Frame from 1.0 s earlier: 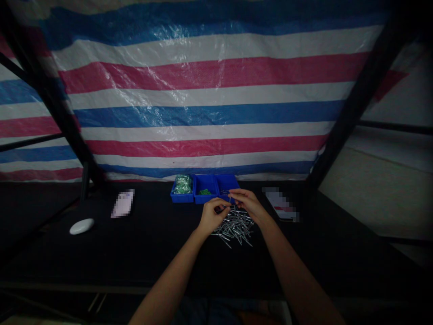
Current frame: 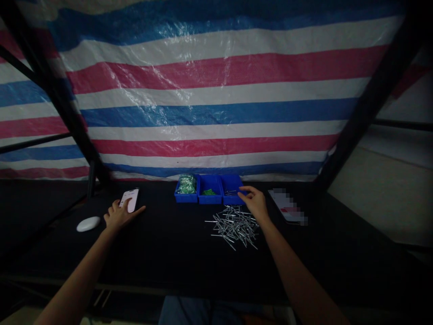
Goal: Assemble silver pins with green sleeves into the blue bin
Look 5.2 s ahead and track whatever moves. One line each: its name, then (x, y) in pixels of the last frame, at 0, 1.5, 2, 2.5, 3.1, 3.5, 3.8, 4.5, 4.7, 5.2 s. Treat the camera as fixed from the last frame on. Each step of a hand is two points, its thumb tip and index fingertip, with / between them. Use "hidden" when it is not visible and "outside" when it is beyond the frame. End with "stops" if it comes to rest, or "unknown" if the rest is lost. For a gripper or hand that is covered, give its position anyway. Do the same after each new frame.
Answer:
smartphone with lit screen: (129, 200) (132, 197) (140, 192) (146, 188) stops
right hand: (239, 193)/(240, 189) (234, 211)/(233, 208) (232, 212)/(231, 209) (232, 217)/(231, 212) (232, 213)/(231, 213) (230, 206)/(229, 208) (230, 199)/(230, 200) (228, 200)/(227, 199) (232, 196)/(229, 191) (231, 195)/(226, 191)

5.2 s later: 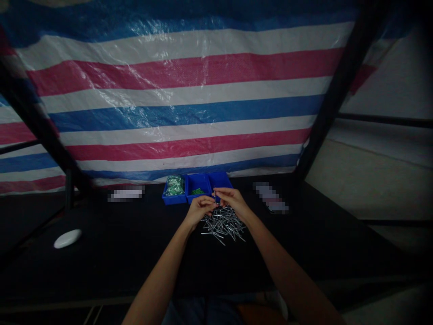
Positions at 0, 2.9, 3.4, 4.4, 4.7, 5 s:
silver pin: hidden hidden (223, 205) (220, 196) stops
right hand: (218, 194)/(213, 189) (224, 209)/(227, 207) (226, 208)/(226, 208) (223, 194)/(221, 193) (221, 192)/(219, 188) (220, 193)/(218, 189)

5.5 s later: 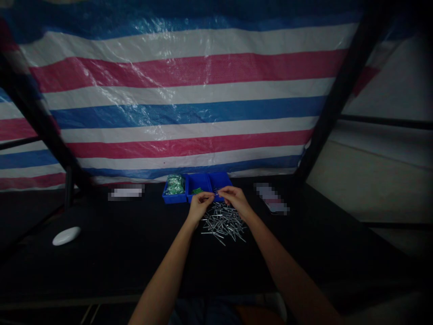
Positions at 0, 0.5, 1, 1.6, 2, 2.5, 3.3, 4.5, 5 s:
left hand: (215, 198)/(215, 195) (214, 197)/(214, 194) (213, 194)/(212, 191) (215, 195)/(213, 193) (217, 202)/(216, 201) (220, 217)/(222, 216) (221, 219)/(222, 218) (217, 199)/(214, 199) (210, 193)/(209, 193)
right hand: (219, 193)/(219, 193) (216, 201)/(216, 201) (215, 204)/(214, 200) (220, 195)/(219, 194) (225, 189)/(225, 188) (227, 190)/(226, 190) (227, 190)/(226, 188) (215, 202)/(212, 200) (216, 199)/(214, 202)

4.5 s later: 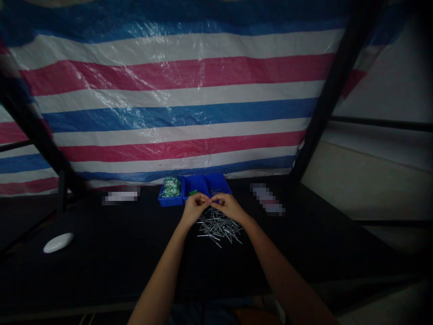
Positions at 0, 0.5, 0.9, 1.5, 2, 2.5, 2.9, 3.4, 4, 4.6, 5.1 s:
silver pin: (210, 200) (207, 200) (206, 199) (213, 200) (217, 199) (213, 198) (211, 197) (215, 191) hidden hidden hidden
left hand: (213, 201)/(210, 202) (206, 196)/(205, 196) (205, 194)/(208, 195) (216, 204)/(214, 204) (218, 207)/(214, 204) (212, 202)/(211, 200) (209, 199)/(208, 195) (195, 220)/(200, 219) (202, 220)/(202, 220) (214, 207)/(214, 206) (216, 208)/(219, 207)
right hand: (212, 204)/(209, 203) (212, 201)/(210, 204) (209, 206)/(208, 209) (214, 200)/(210, 197) (219, 194)/(214, 190) (218, 196)/(215, 196) (217, 202)/(214, 201) (221, 191)/(219, 190) (217, 209)/(215, 208) (213, 202)/(211, 204) (217, 196)/(216, 198)

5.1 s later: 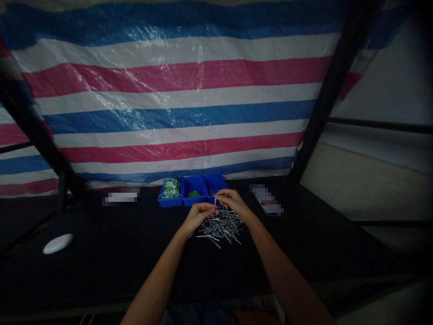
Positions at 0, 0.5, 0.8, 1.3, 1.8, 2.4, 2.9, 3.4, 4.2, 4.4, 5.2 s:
silver pin: (215, 201) (214, 203) (215, 203) (211, 207) (209, 206) (210, 204) (212, 200) (220, 190) (217, 192) (217, 192) hidden
left hand: (215, 209)/(218, 208) (216, 211)/(218, 212) (216, 211)/(217, 211) (210, 206)/(212, 203) (208, 205)/(209, 198) (209, 204)/(211, 203) (207, 202)/(210, 204) (213, 217)/(212, 215) (210, 216)/(211, 217) (210, 214)/(210, 215) (206, 212)/(207, 214)
right hand: (216, 196)/(216, 198) (215, 200)/(214, 199) (215, 200)/(214, 200) (214, 209)/(213, 208) (212, 214)/(214, 211) (211, 209)/(213, 206) (216, 199)/(216, 197) (226, 189)/(227, 188) (224, 192)/(224, 192) (224, 193)/(223, 191) (216, 196)/(214, 195)

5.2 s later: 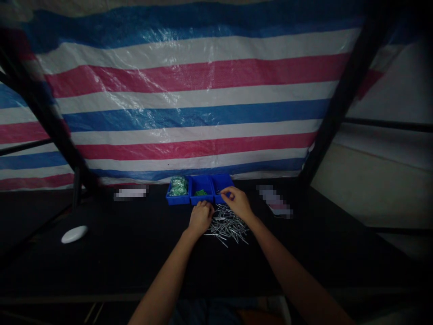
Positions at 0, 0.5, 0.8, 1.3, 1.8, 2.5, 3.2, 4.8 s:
silver pin: hidden (216, 201) (219, 203) (219, 202) (214, 203) (220, 203) (220, 203) (228, 189)
left hand: (213, 210)/(213, 212) (214, 203)/(214, 206) (219, 207)/(219, 206) (219, 206)/(218, 206) (213, 199)/(214, 198) (222, 206)/(221, 205) (221, 210)/(220, 209) unknown
right hand: (223, 195)/(221, 194) (221, 202)/(218, 202) (221, 200)/(219, 200) (222, 199)/(221, 200) (217, 210)/(217, 210) (219, 204)/(219, 201) (222, 201)/(220, 199) (231, 191)/(231, 190)

